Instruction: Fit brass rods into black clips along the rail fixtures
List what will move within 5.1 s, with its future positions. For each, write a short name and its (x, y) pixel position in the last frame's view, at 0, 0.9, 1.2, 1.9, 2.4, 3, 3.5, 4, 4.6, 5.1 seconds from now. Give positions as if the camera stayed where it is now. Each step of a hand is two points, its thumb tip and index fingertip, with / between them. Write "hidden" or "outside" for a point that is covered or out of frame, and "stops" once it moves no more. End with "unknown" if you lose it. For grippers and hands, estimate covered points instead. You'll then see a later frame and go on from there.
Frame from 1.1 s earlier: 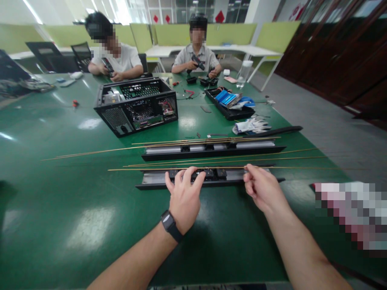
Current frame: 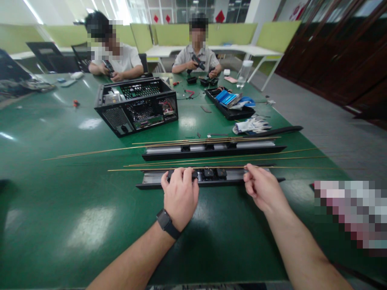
left hand: (194, 180)/(194, 173) (198, 181)/(192, 169) (200, 182)/(198, 170) (205, 185)/(201, 171) (205, 186)/(201, 171) (204, 184)/(202, 172) (211, 189)/(212, 174) (213, 194)/(214, 174) stops

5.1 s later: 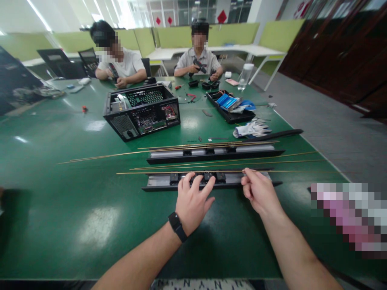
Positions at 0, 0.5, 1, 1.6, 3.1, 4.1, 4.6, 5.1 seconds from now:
right hand: (244, 167)/(244, 172) (244, 167)/(244, 172) (245, 167)/(243, 172) (244, 167)/(244, 172) (244, 168)/(244, 173) (245, 167)/(244, 172) (248, 167)/(247, 171) (252, 168)/(250, 170)

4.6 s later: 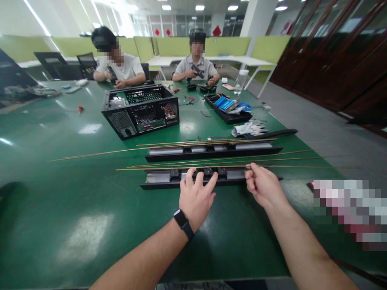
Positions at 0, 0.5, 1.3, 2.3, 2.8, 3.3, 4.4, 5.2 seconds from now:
long thin brass rod: (237, 167) (240, 167) (232, 167) (227, 167) (222, 167) (218, 167) (209, 167) (205, 168)
right hand: (250, 161)/(249, 166) (254, 163)/(252, 165) (245, 163)/(242, 166) (246, 163)/(244, 166) (245, 163)/(244, 166) (245, 163)/(244, 166) (244, 163)/(242, 166) (243, 162)/(241, 167)

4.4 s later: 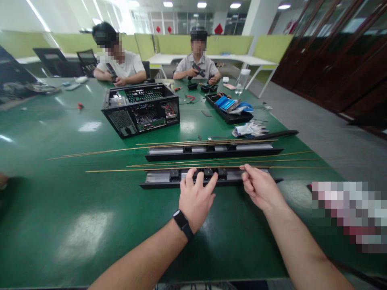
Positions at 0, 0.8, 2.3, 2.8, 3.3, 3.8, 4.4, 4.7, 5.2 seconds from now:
long thin brass rod: (209, 168) (206, 168) (196, 168) (194, 168) (192, 168) stops

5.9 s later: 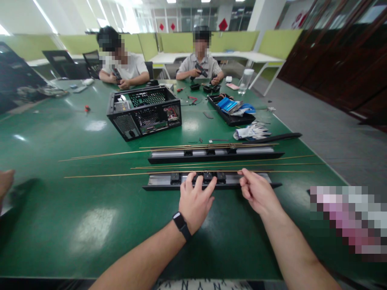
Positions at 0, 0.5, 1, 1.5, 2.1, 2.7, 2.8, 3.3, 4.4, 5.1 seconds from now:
long thin brass rod: (189, 172) (188, 172) (186, 172) (182, 172) (179, 173) (182, 171) (182, 171) (179, 171) (173, 172) (170, 172)

